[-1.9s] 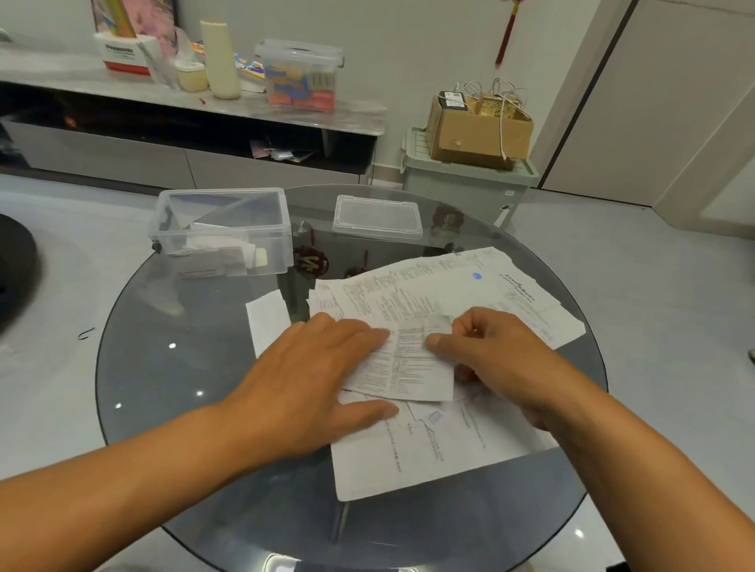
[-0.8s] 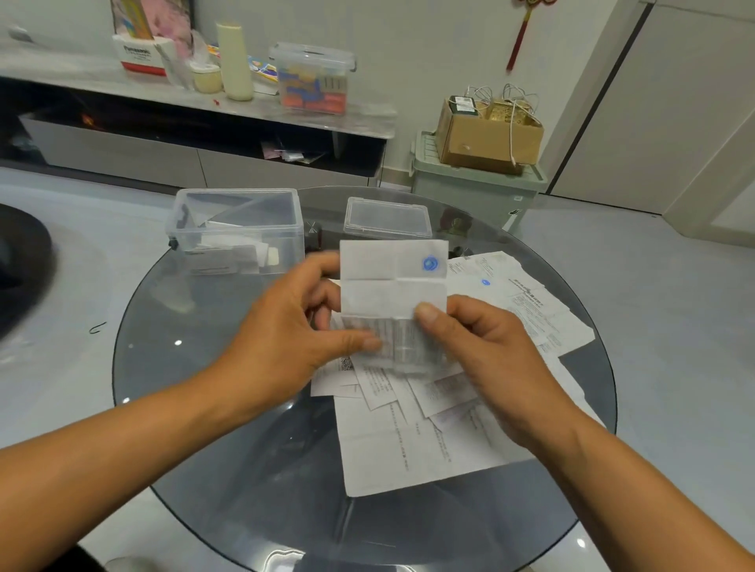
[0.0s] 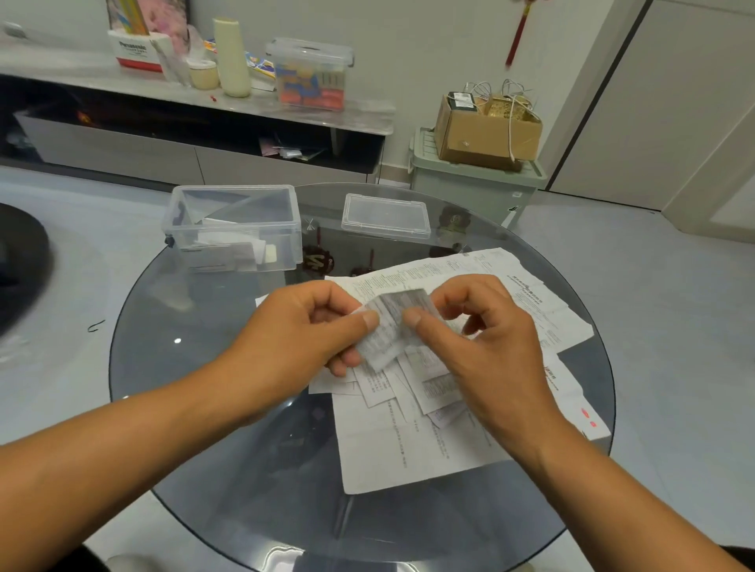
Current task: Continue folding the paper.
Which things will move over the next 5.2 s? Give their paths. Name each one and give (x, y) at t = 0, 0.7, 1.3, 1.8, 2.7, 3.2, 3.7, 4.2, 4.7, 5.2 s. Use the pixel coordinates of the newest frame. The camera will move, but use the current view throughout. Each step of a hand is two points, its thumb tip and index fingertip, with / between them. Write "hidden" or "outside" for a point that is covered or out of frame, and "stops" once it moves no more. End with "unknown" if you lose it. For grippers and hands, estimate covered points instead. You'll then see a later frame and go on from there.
printed leaflet with blue logo: (392, 327) (256, 311) (258, 291) stops
small printed leaflet: (429, 383) (429, 383) (428, 340) (440, 353) (384, 362) (386, 372) (398, 350) (393, 346) (390, 343) (386, 319)
left hand: (372, 317)/(364, 326) (254, 282)/(265, 283) (285, 323)/(278, 283) (341, 317)/(345, 263) (357, 407)/(366, 372) (358, 435)/(380, 352) (377, 372)/(388, 297) (368, 361)/(398, 312) (359, 337)/(378, 317) (388, 329)/(378, 331)
right hand: (411, 314)/(426, 318) (400, 337)/(396, 327) (403, 356)/(421, 312) (420, 340)/(439, 319) (416, 393)/(405, 386) (413, 453)/(399, 384) (426, 320)/(438, 324) (410, 391)/(400, 335) (416, 330)/(433, 328) (412, 291)/(403, 292)

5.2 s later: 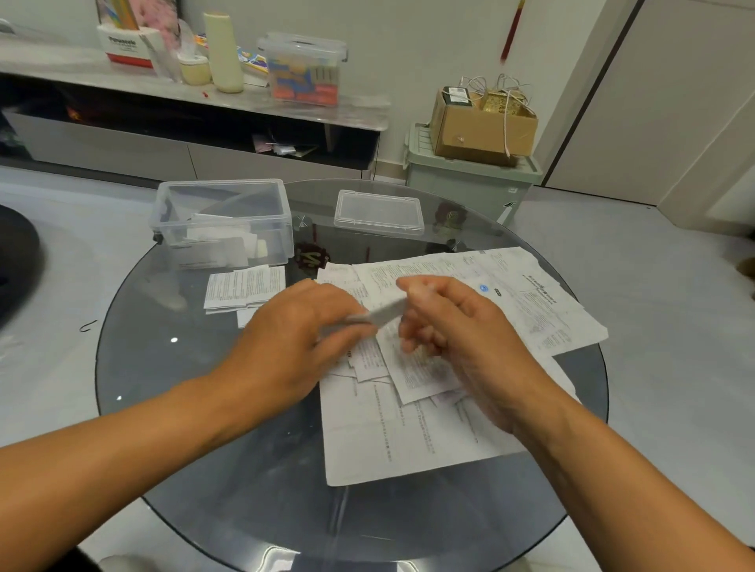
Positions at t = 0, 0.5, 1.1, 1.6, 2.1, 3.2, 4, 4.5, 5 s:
small printed leaflet: (375, 316) (381, 311) (374, 325) (346, 344) (228, 336) (240, 333) stops
small printed leaflet: hidden hidden (404, 386) (404, 386) (401, 333) (408, 364) (406, 356) (402, 355) (406, 347)
left hand: (378, 327)/(369, 329) (376, 337)/(367, 320) (360, 324)/(366, 299) (334, 317)/(350, 317) (233, 327)/(230, 313) (376, 384)/(381, 375) (369, 379)/(404, 337) (371, 366)/(401, 327) (376, 351)/(392, 305)
right hand: (402, 288)/(394, 289) (398, 301)/(411, 271) (375, 321)/(407, 261) (375, 342)/(355, 330) (362, 329)/(370, 294) (436, 462)/(410, 384) (408, 412)/(409, 335) (421, 374)/(410, 342) (435, 344)/(449, 315)

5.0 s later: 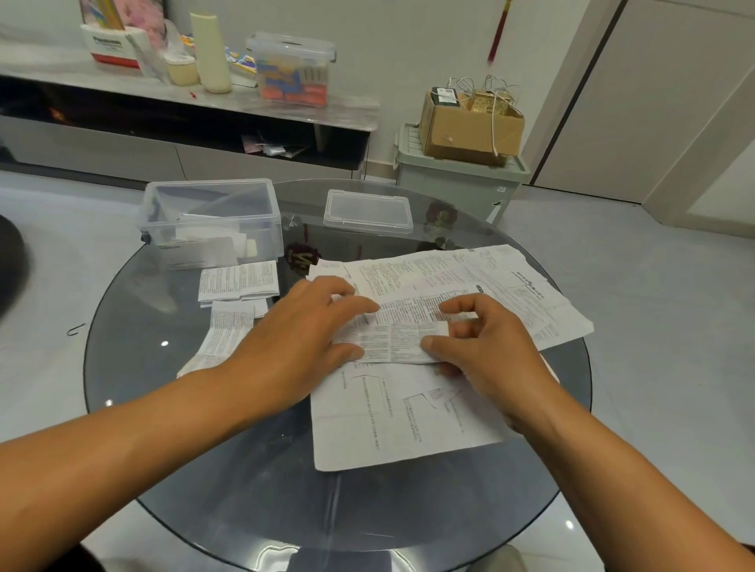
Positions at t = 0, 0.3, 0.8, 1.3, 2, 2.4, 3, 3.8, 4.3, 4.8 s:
small printed leaflet: (221, 339) (221, 339) (221, 339) (221, 339) (221, 339) (221, 339) (189, 335) (208, 318) (198, 322) (222, 317)
small printed leaflet: (395, 342) (397, 316) (394, 310) (399, 314) (363, 342) (297, 286) (169, 292) (227, 339) (224, 342) (221, 346)
left hand: (365, 347)/(381, 301) (382, 333)/(378, 346) (381, 311)/(384, 322) (378, 338)/(364, 302) (344, 316)/(357, 317) (277, 276)/(272, 255) (160, 291)/(171, 286) (230, 310)/(260, 316) (226, 328)/(249, 315) (246, 332)/(270, 316)
right hand: (423, 339)/(437, 311) (424, 292)/(418, 279) (409, 311)/(395, 320) (392, 339)/(409, 331) (383, 340)/(366, 334) (322, 287)/(315, 251) (206, 366)/(211, 372) (254, 316)/(251, 331) (226, 376)/(219, 305) (273, 315)/(263, 285)

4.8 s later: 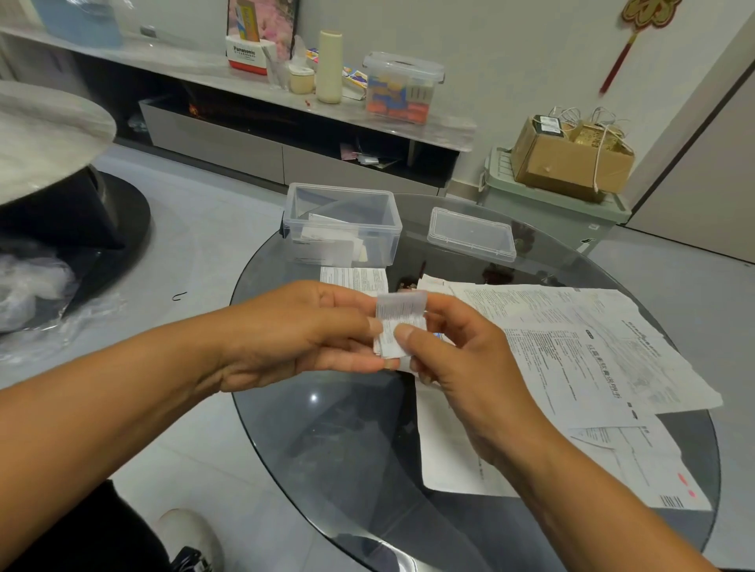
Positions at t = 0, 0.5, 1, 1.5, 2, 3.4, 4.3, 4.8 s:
printed leaflet with blue logo: (354, 280) (354, 280) (345, 282) (377, 258) (337, 270) (311, 271) (311, 302) (322, 290)
small printed leaflet: (399, 324) (359, 340) (296, 285) (288, 279) (313, 283) (297, 272) (293, 302) (304, 289)
small printed leaflet: (358, 345) (355, 348) (301, 290) (304, 285) (334, 291) (312, 277) (312, 307) (323, 295)
folded white paper: hidden (362, 311) (362, 311) (362, 311) (362, 311) (358, 296) (347, 265) (344, 283)
left hand: (379, 337)/(397, 325) (365, 315)/(382, 339) (288, 283)/(301, 277) (294, 270)/(299, 277) (339, 283)/(350, 288) (294, 270)/(300, 271) (301, 298)/(314, 304) (314, 287)/(331, 289)
right hand: (405, 324)/(402, 296) (383, 355)/(369, 329) (348, 273)/(385, 273) (393, 249)/(392, 259) (335, 267)/(337, 272) (356, 298)/(365, 275) (349, 266)/(341, 267) (354, 263)/(342, 246)

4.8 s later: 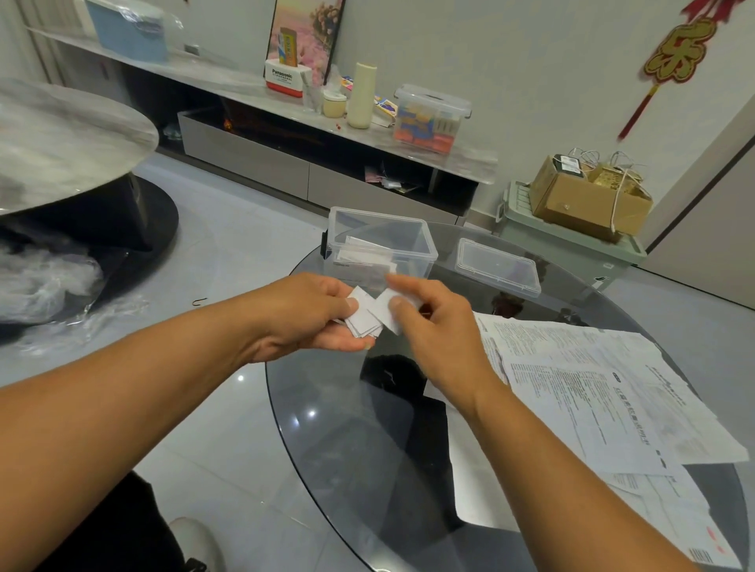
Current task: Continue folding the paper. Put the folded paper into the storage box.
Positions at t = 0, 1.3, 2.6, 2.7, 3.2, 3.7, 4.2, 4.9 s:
printed leaflet with blue logo: (362, 313) (451, 223) hidden hidden hidden hidden hidden hidden
small printed leaflet: (362, 315) (451, 223) hidden hidden hidden hidden hidden hidden
small printed leaflet: (362, 317) (451, 223) hidden hidden hidden hidden hidden hidden
folded white paper: (388, 309) (452, 222) hidden hidden hidden hidden hidden hidden
clear plastic storage box: (380, 249) (387, 263) (399, 325) (398, 324) (389, 320) (380, 298) (383, 257) (383, 258)
white leaflet with bold title: (587, 416) (587, 416) (587, 416) (587, 416) (587, 416) (587, 416) (587, 416) (726, 412)
large printed sheet: (631, 372) (631, 372) (631, 372) (631, 372) (631, 372) (631, 372) (631, 372) (604, 363)
left hand: (354, 309)/(369, 312) (354, 265)/(361, 260) (379, 367)/(381, 308) (381, 363)/(377, 296) (378, 344)/(380, 274) (379, 332)/(378, 256) (380, 295)/(369, 231) (496, 385)/(534, 319)
right hand: (397, 290)/(386, 273) (447, 210)/(451, 214) (398, 316)/(399, 319) (380, 315)/(379, 319) (376, 298)/(363, 308) (389, 278)/(377, 279) (488, 286)/(471, 276) (579, 441)/(553, 435)

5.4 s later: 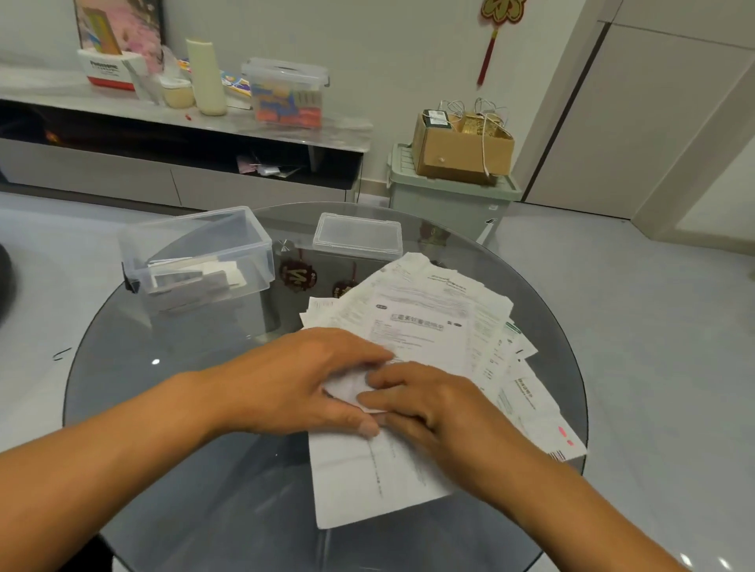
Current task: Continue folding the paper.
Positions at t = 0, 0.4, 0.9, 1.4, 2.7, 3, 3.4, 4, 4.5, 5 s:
white leaflet with bold title: (413, 348) (412, 368) (423, 372) (410, 360) (395, 346) (377, 337) (340, 352) (237, 345) (201, 344) (201, 344)
narrow printed leaflet: hidden hidden (421, 421) (421, 421) (421, 421) (421, 421) (421, 421) (425, 403) (409, 419) (401, 390)
left hand: (383, 427)/(404, 354) (374, 416)/(386, 371) (372, 359)/(362, 368) (384, 396)/(390, 332) (382, 352)/(386, 356) (348, 309)/(357, 306) (325, 348)/(332, 327) (230, 335)/(255, 322) (376, 443)/(398, 370) (383, 400)/(377, 393)
right hand: (369, 416)/(353, 403) (443, 445)/(426, 405) (456, 423)/(429, 397) (425, 353)/(439, 334) (404, 320)/(409, 304) (373, 337)/(384, 303) (348, 343)/(352, 339) (421, 347)/(420, 333) (429, 358)/(431, 332) (413, 427)/(408, 401)

